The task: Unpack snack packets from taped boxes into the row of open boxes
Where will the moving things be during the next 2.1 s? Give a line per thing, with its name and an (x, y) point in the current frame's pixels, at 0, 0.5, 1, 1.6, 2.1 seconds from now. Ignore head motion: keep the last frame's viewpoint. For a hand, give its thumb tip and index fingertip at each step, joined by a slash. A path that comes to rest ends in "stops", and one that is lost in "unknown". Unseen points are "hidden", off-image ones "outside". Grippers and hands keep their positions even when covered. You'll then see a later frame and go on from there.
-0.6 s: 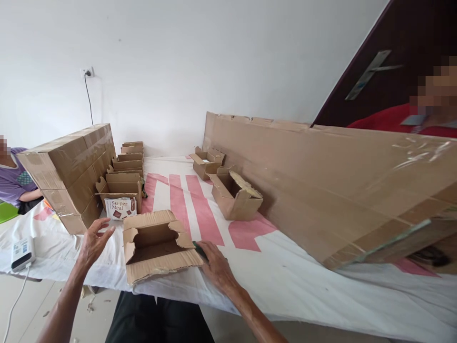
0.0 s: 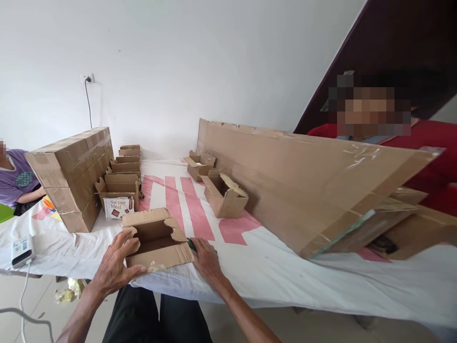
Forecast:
left hand: (143, 267)/(142, 240) (143, 269)/(142, 243) (145, 272)/(147, 255) (141, 273)/(142, 266) (141, 280)/(145, 271)

